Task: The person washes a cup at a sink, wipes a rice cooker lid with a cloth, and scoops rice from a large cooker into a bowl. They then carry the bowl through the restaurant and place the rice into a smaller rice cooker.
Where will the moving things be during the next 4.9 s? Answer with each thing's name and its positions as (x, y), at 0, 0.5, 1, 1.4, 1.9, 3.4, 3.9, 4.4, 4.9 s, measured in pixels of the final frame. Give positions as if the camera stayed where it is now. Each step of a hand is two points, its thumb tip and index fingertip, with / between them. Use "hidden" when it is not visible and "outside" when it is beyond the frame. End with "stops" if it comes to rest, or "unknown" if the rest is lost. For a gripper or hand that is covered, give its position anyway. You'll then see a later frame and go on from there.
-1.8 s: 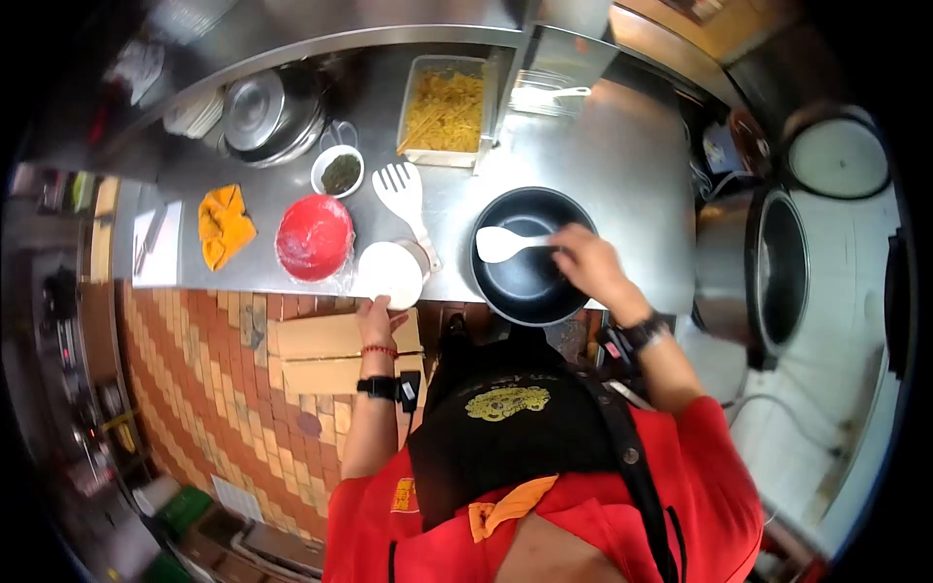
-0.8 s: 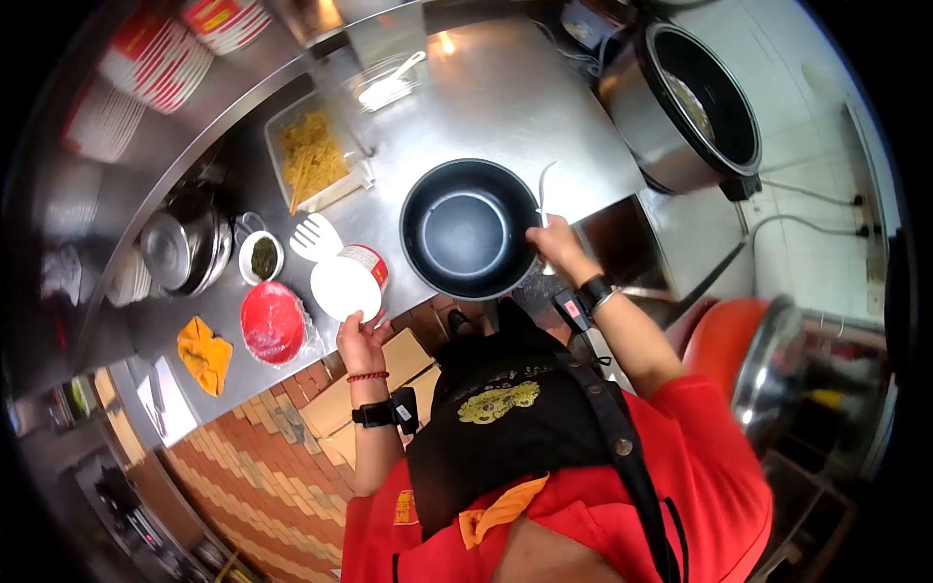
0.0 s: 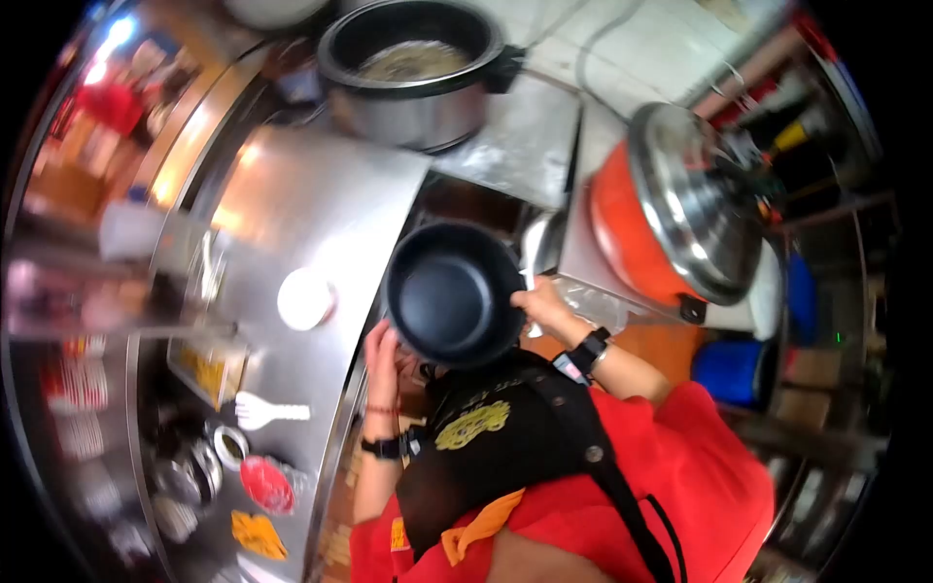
black inner cooker pot: (455, 294) (516, 289) (477, 303) (427, 292) (387, 303) (294, 413) (297, 498) (379, 563) (344, 532)
small white rice spoon: (531, 267) (670, 203) (730, 167) (732, 148) (747, 157) outside (282, 316) (264, 410) (300, 293)
domed steel lid with black handle: (700, 201) (700, 201) (707, 198) (704, 194) (714, 192) (391, 50) (411, 38) stops
left hand: (389, 324)/(385, 317) (454, 327)/(460, 320) (444, 356)/(447, 355) (406, 353)/(406, 349) (374, 369)/(373, 365) (309, 466)/(304, 464) (333, 533)/(324, 530) (420, 573)/(412, 570) (381, 552)/(376, 549)
right hand: (519, 294)/(517, 292) (682, 228)/(679, 218) (741, 185)/(741, 167) (753, 168)/(743, 152) (749, 182)/(744, 163) outside (276, 322)/(274, 327) (275, 399)/(261, 392) (290, 283)/(289, 284)

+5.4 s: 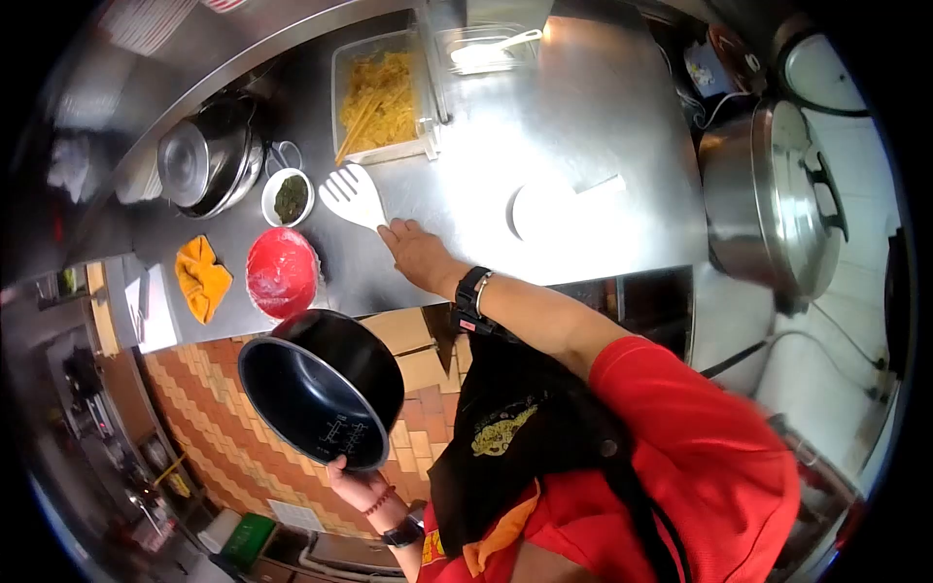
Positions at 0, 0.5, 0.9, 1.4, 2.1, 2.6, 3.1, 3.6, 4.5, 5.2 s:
black inner cooker pot: (321, 391) (417, 298) (742, 396) (739, 467) (755, 454) (751, 459) (750, 460) (752, 469) (755, 491) (757, 477)
large white slotted rice paddle: (360, 204) (516, 316) (724, 503) (715, 513) (703, 505) (709, 515) (710, 520) (701, 494) (740, 524) (712, 488)
left hand: (342, 454)/(327, 428) (387, 381)/(382, 344) (732, 406)/(735, 398) (758, 455)/(758, 459) (780, 427)/(781, 432) (770, 446)/(772, 449) (771, 448)/(773, 445) (768, 453)/(770, 455) (774, 469)/(772, 472) (774, 461)/(773, 463)
right hand: (400, 254)/(382, 223) (581, 364)/(572, 346) (717, 536)/(724, 527) (706, 536)/(708, 534) (701, 532)/(706, 526) (706, 532)/(713, 527) (704, 540)/(702, 539) (704, 513)/(698, 513) (734, 540)/(741, 536) (713, 505)/(707, 508)

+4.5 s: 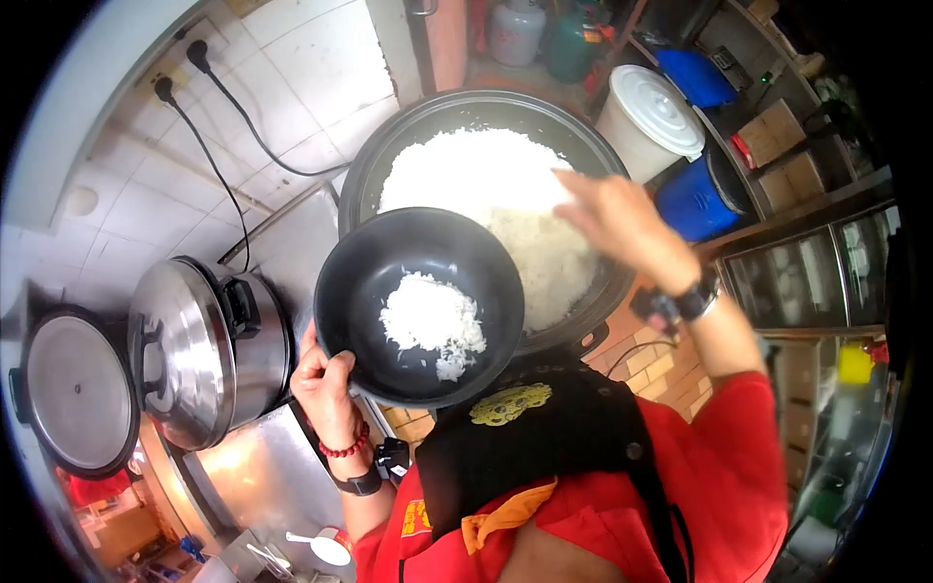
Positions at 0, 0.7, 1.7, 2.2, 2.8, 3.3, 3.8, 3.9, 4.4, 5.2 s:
black inner cooker pot: (418, 306) (392, 325) (403, 311) (392, 322) (408, 312) (413, 305) (390, 320) (392, 321) (395, 318) (410, 302)
large white slotted rice paddle: (534, 187) (513, 225) (544, 181) (550, 223) (539, 227) (459, 234) (528, 165) (519, 172) (510, 225) (462, 208)
left hand: (344, 354)/(345, 368) (330, 389)/(331, 397) (329, 355)/(330, 365) (321, 378)/(328, 373) (336, 368)/(342, 369) (342, 343)/(345, 354) (322, 376)/(327, 375) (324, 379)/(330, 376) (326, 381)/(335, 376) (341, 343)/(339, 358)
right hand: (567, 207)/(557, 174) (536, 223)/(545, 231) (588, 196)/(579, 175) (581, 222)/(590, 231) (568, 231)/(571, 244) (525, 248)/(506, 212) (563, 165)/(564, 161) (552, 171)/(554, 168) (530, 225)/(544, 232) (524, 231)/(500, 196)

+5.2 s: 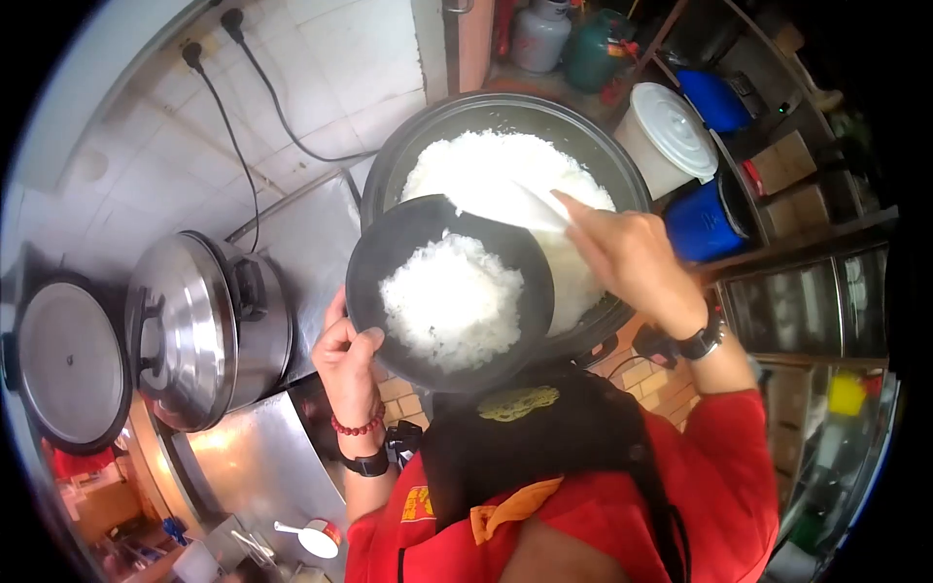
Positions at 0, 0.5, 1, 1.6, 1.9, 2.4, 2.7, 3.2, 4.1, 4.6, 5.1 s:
black inner cooker pot: (450, 294) (432, 301) (421, 312) (425, 310) (422, 310) (427, 307) (429, 302) (437, 299) (425, 310) stops
large white slotted rice paddle: (518, 206) (524, 176) (526, 170) (556, 214) (529, 224) (531, 223) (563, 190) (483, 210) (491, 173) (502, 194) (541, 193)
left hand: (375, 331)/(370, 346) (363, 338)/(359, 352) (345, 365)/(349, 351) (347, 366)/(353, 365) (347, 364)/(350, 347) (347, 360)/(347, 340) (348, 356)/(351, 331) (359, 344)/(366, 350) (351, 352)/(357, 354) (336, 351)/(348, 357) (334, 352)/(340, 335)
right hand: (576, 235)/(557, 198) (565, 216)/(547, 185) (565, 163)/(557, 156) (591, 204)/(597, 208) (555, 224)/(559, 235) (548, 223)/(550, 234) (577, 202)/(581, 215) (542, 225)/(521, 194) (556, 201)/(539, 180) (533, 176)/(533, 173) (574, 185)/(576, 191)

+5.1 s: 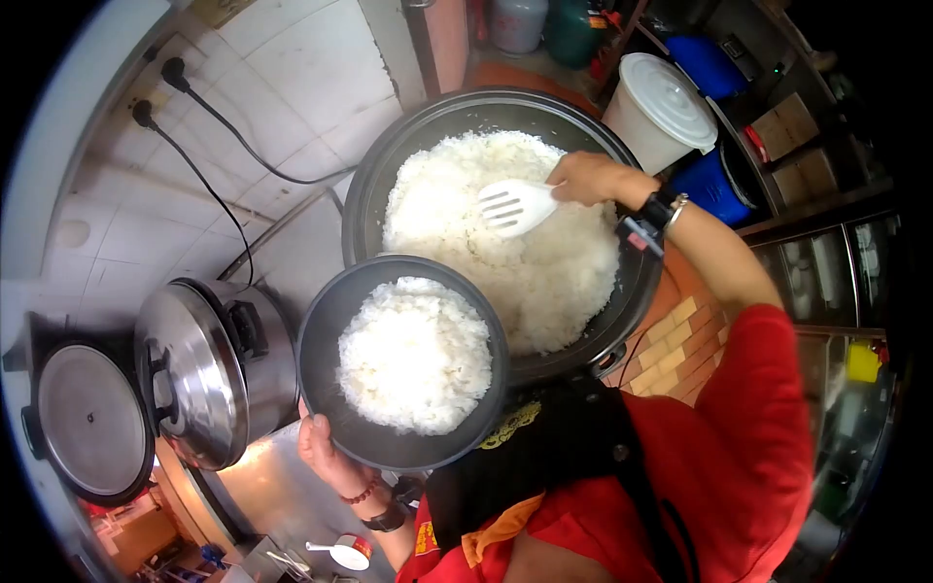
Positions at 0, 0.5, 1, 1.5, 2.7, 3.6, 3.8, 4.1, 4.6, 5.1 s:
large white slotted rice paddle: (522, 206) (505, 237) (518, 225) (413, 272) (508, 161) (489, 238) (508, 203) (436, 276) (401, 370) (548, 222)
left hand: (317, 415)/(323, 394) (311, 414)/(330, 397) (317, 421)/(334, 408) (333, 431)/(338, 434) (333, 427)/(336, 431) (328, 427)/(335, 424) (328, 428)/(335, 432) (330, 427)/(333, 434) (332, 426)/(336, 435) (340, 415)/(341, 423)
right hand: (557, 194)/(561, 199) (533, 235)/(537, 244) (539, 230)/(542, 242) (504, 276)/(469, 240) (541, 154)/(540, 153) (513, 241)/(519, 254) (536, 218)/(536, 231) (507, 268)/(482, 232) (478, 357)/(447, 334) (595, 258)/(592, 235)

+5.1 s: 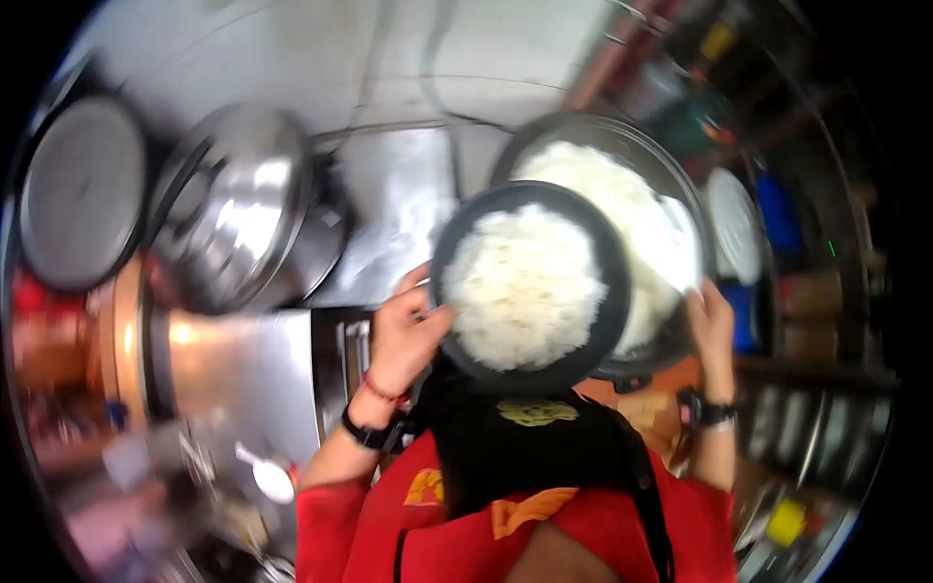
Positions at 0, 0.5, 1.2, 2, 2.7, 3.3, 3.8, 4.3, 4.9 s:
black inner cooker pot: (529, 286) (504, 363) (274, 408) (257, 398) stops
large white slotted rice paddle: (674, 248) (578, 262) (222, 347) (162, 212) (276, 71) (666, 181) (633, 165) stops
domed steel lid with black handle: (226, 204) (226, 204) (226, 204) (222, 222) (364, 192) (626, 257) (607, 244) stops
left hand: (450, 308)/(443, 318) (443, 432)/(438, 438) (277, 455)/(271, 446) (301, 516)/(301, 513) (307, 481)/(307, 479) (338, 447)/(339, 444) (358, 476)/(359, 472) (362, 468)/(364, 465) (368, 467)/(371, 463)
right hand: (695, 287)/(697, 272) (582, 336)/(577, 306) (262, 385)/(263, 373) (179, 191)/(161, 191) (334, 72)/(305, 39) (692, 225)/(697, 202) (660, 205)/(665, 180) stops

